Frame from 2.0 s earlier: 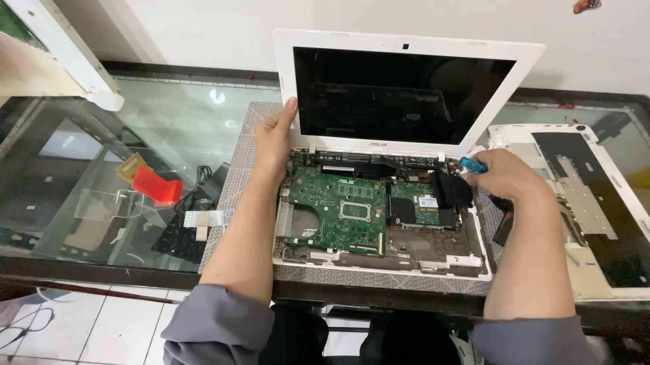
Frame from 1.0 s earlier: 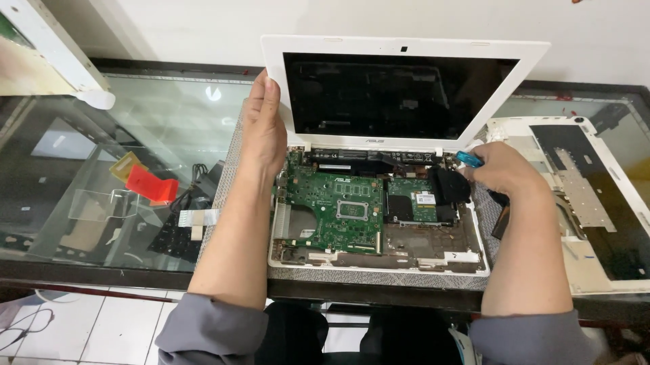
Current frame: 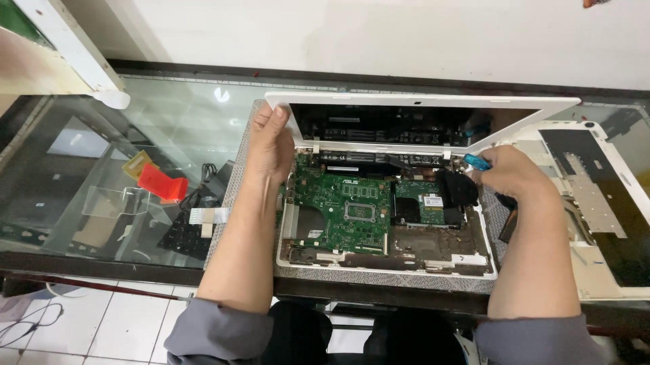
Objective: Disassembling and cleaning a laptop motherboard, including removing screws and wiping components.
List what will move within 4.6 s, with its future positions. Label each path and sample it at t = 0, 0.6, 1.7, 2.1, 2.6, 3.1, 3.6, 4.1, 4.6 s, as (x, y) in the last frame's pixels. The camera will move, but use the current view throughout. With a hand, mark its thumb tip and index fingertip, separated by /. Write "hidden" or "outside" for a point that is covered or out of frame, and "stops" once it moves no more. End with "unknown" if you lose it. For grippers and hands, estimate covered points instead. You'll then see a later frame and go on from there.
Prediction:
white ASUS laptop screen lid: (404, 120) (400, 120) (406, 118) (409, 120) (408, 113) (402, 95) (397, 93) (400, 91) (403, 90)
blue-handled screwdriver: (476, 162) (479, 162) (492, 162) (366, 300) (363, 304) (363, 305) (362, 306) (363, 308) (442, 186)
left hand: (284, 111)/(286, 111) (315, 119)/(304, 138) (312, 126)/(313, 124) (307, 125)/(295, 146) (309, 118)/(284, 147) (311, 103)/(282, 137) (313, 100)/(284, 135) (305, 105)/(281, 136) (306, 103)/(302, 138)
right hand: (473, 175)/(476, 180) (467, 181)/(474, 180) (478, 165)/(494, 177) (392, 280)/(361, 268) (391, 282)/(359, 271) (389, 282)/(360, 271) (391, 284)/(361, 272) (381, 278)/(360, 270) (420, 168)/(417, 161)

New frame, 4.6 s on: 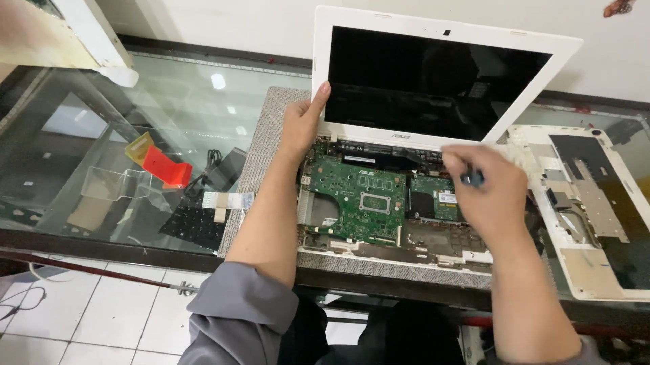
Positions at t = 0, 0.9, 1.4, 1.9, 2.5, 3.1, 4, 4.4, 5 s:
blue-handled screwdriver: (472, 177) (436, 147) (537, 128) (519, 138) (494, 162) (495, 168) stops
small black cleaning brush: hidden hidden hidden hidden (514, 143) (572, 119) stops
left hand: (329, 88)/(320, 124) (329, 85)/(319, 123) (330, 86)/(306, 119) (327, 87)/(320, 124) (327, 87)/(320, 123) (330, 85)/(307, 120) stops
right hand: (444, 160)/(442, 153) (429, 159)/(428, 142) (511, 149)/(516, 139) (501, 144)/(506, 137) (504, 154)/(509, 145) (564, 116)/(565, 105) (566, 111)/(559, 103) stops

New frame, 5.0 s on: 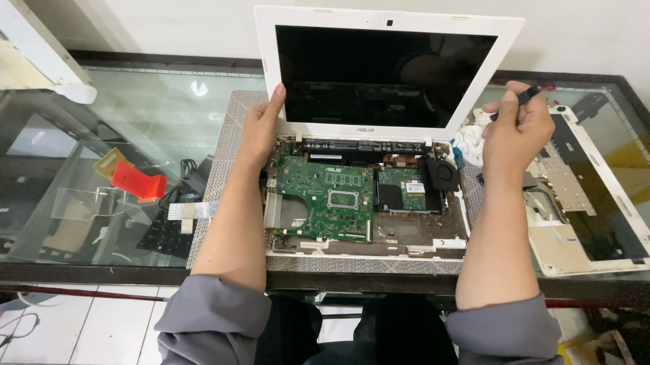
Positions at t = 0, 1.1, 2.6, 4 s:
small black cleaning brush: (520, 99) (463, 156) (581, 120) (554, 115)
black cooling fan: (442, 173) (443, 175) (492, 130) (492, 130)
left hand: (284, 88)/(265, 124) (280, 90)/(285, 123) (284, 88)/(266, 123) (285, 88)/(266, 124)
right hand: (514, 94)/(507, 86) (442, 196)/(450, 172) (584, 116)/(554, 118) (542, 110)/(532, 111)

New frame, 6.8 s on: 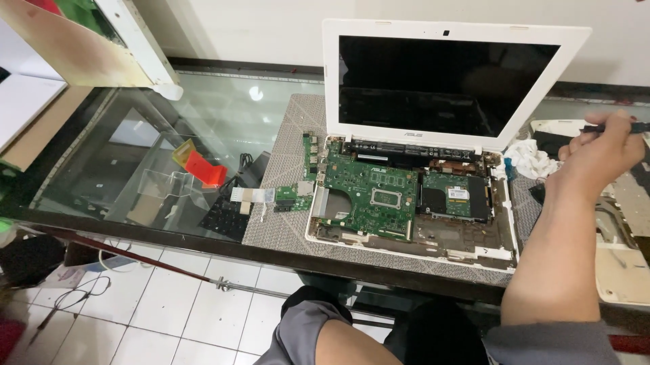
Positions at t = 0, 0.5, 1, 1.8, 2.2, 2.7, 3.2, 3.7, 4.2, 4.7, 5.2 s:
small black cleaning brush: (617, 128) (619, 130) (619, 129) (609, 121) (606, 117) stops
green ASUS motherboard: (370, 195) (370, 195) (370, 195) (368, 193) (368, 192) (368, 193) (369, 192) (368, 192) (374, 186) (362, 184) (371, 159)
right hand: (607, 120)/(593, 128) (608, 122)/(592, 129) (607, 123)/(595, 129) (597, 111)/(576, 120) stops

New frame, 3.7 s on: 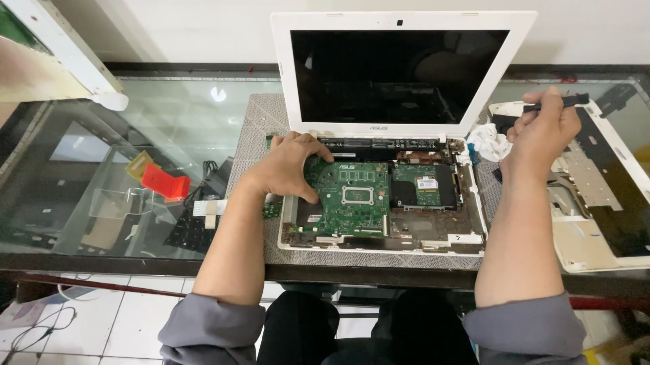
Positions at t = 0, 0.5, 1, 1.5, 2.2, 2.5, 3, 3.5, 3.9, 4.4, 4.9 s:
green ASUS motherboard: (341, 195) (347, 189) (334, 191) (340, 164) (299, 103) (292, 93) (295, 90) (292, 93) (297, 95) (307, 107) (336, 132)
left hand: (316, 203)/(331, 164) (320, 197)/(331, 157) (302, 201)/(335, 155) (311, 185)/(331, 141) (292, 144)/(306, 106) (284, 136)/(303, 103) (285, 135)/(303, 106) (282, 135)/(301, 109) (287, 137)/(302, 107) (296, 143)/(310, 113) (314, 155)/(323, 124)

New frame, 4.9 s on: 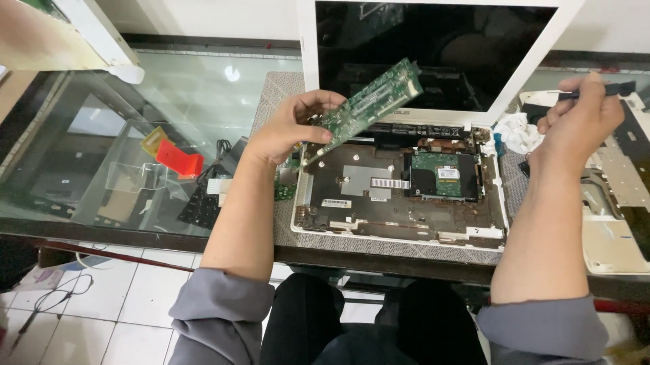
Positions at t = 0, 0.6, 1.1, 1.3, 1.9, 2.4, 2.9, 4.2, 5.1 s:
small black cleaning brush: (596, 92) (596, 92) (596, 91) (595, 92) (595, 92) (594, 91) (594, 91) (597, 92) (451, 125)
green ASUS motherboard: (357, 112) (370, 156) (368, 160) stops
left hand: (333, 136)/(343, 103) (347, 167)/(351, 129) (347, 171)/(349, 131) (348, 173)/(350, 131) (348, 176)/(352, 132) (349, 176)/(353, 133) (340, 113)/(331, 109) (310, 79)/(321, 80) (310, 85)/(318, 88)
right hand: (590, 80)/(561, 92) (590, 80)/(561, 94) (589, 79)/(559, 94) (590, 80)/(559, 94) (588, 81)/(560, 94) (588, 80)/(559, 95) (584, 81)/(557, 95) (587, 80)/(559, 94) (437, 131)/(432, 140)

